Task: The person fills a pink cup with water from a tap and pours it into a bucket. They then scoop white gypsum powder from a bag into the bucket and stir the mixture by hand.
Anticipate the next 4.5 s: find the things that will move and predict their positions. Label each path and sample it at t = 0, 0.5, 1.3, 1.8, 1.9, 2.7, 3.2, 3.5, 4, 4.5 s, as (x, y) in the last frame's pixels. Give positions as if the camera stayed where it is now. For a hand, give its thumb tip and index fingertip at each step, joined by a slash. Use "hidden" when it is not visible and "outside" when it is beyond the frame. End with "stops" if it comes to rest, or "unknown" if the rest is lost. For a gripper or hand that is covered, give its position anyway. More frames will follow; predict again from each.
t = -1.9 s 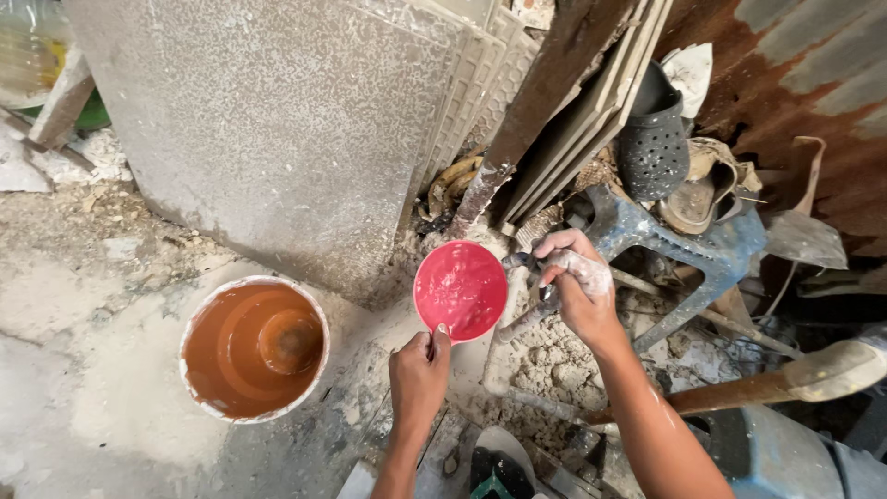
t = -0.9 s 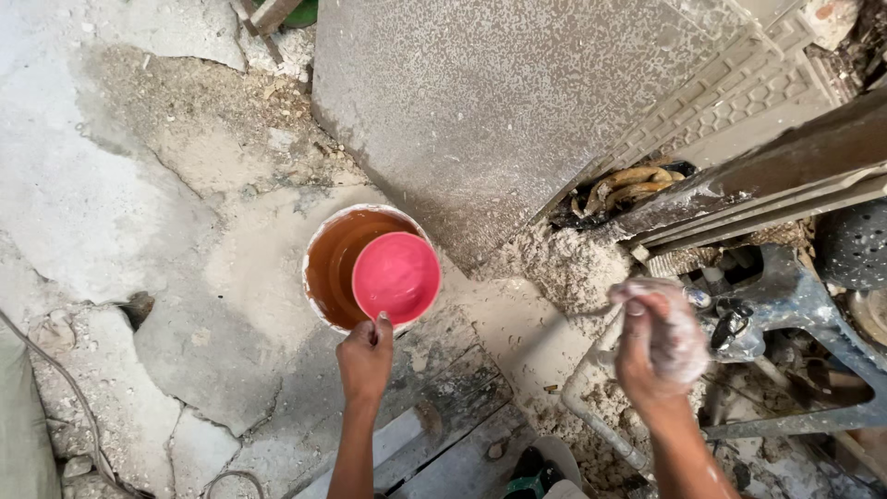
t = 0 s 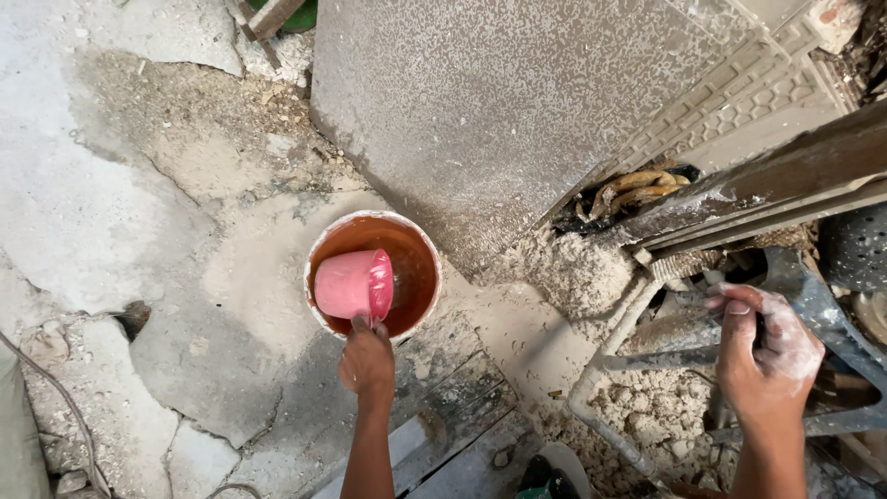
pink plastic cup with handle: (353, 286) (377, 251) (617, 309) (604, 302) (602, 301) (598, 299) (593, 295) stops
black tap handle: (712, 279) (712, 279) (715, 292) (701, 286) (700, 284) (693, 280) stops
left hand: (380, 322)/(365, 325) (398, 305)/(386, 304) (591, 368)/(577, 360) (577, 360)/(566, 353) (574, 358)/(563, 355) (576, 356)/(563, 352) (572, 353)/(560, 354) (570, 348)/(555, 354) stops
right hand: (739, 307)/(728, 294) (744, 337)/(730, 313) (686, 276)/(722, 276) (711, 275)/(709, 280) (738, 280)/(713, 273) (723, 273)/(721, 273) (712, 277)/(705, 272) (720, 288)/(701, 265) (712, 291)/(696, 266) (711, 293)/(695, 265)

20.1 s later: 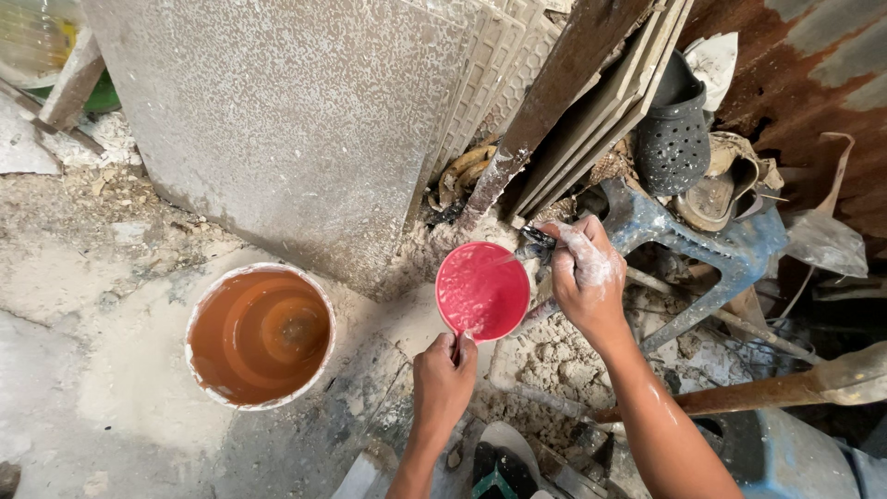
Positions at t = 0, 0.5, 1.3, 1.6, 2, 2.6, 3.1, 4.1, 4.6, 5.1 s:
pink plastic cup with handle: (482, 290) (483, 290) (485, 291) (484, 290) (440, 296) (278, 347) (255, 351) (250, 315) outside outside
left hand: (466, 342)/(469, 358) (467, 340)/(467, 361) (468, 341)/(468, 361) (465, 341)/(466, 361) (421, 346)/(418, 373) (293, 384)/(290, 401) (281, 378)/(273, 395) (283, 375)/(273, 361) (347, 91)/(371, 48) (386, 43)/outside
right hand: (566, 245)/(543, 224) (567, 248)/(543, 236) (568, 257)/(558, 273) (570, 254)/(558, 269) (587, 244)/(563, 245) (431, 294)/(422, 286) (441, 308)/(432, 297) (439, 312)/(450, 331) (483, 340)/(482, 351) (515, 312)/(510, 336)

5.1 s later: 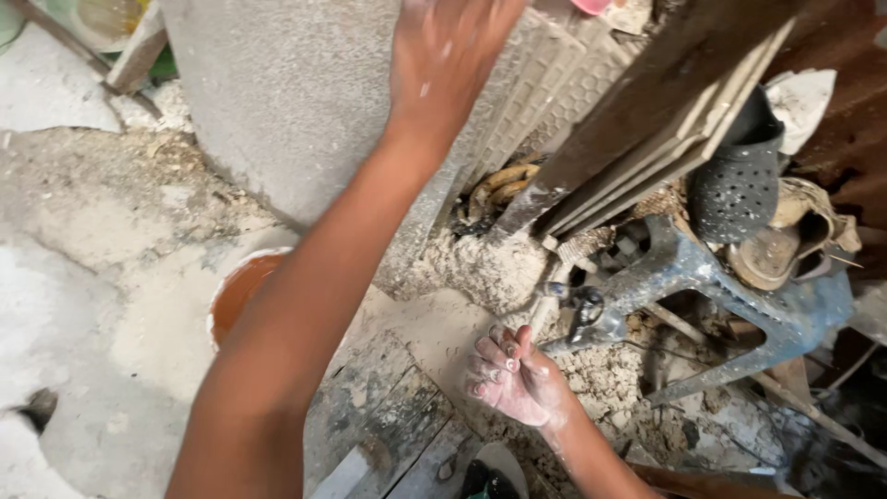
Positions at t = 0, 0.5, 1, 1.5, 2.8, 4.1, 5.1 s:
orange bucket with white rim: (263, 302) (287, 316) (269, 359) outside hidden hidden outside
left hand: (435, 46)/(488, 2) (251, 320)/(223, 325) (241, 383)/(247, 399) outside unknown
right hand: (528, 340)/(518, 364) (351, 279)/(365, 270) (299, 296)/(334, 285) outside unknown

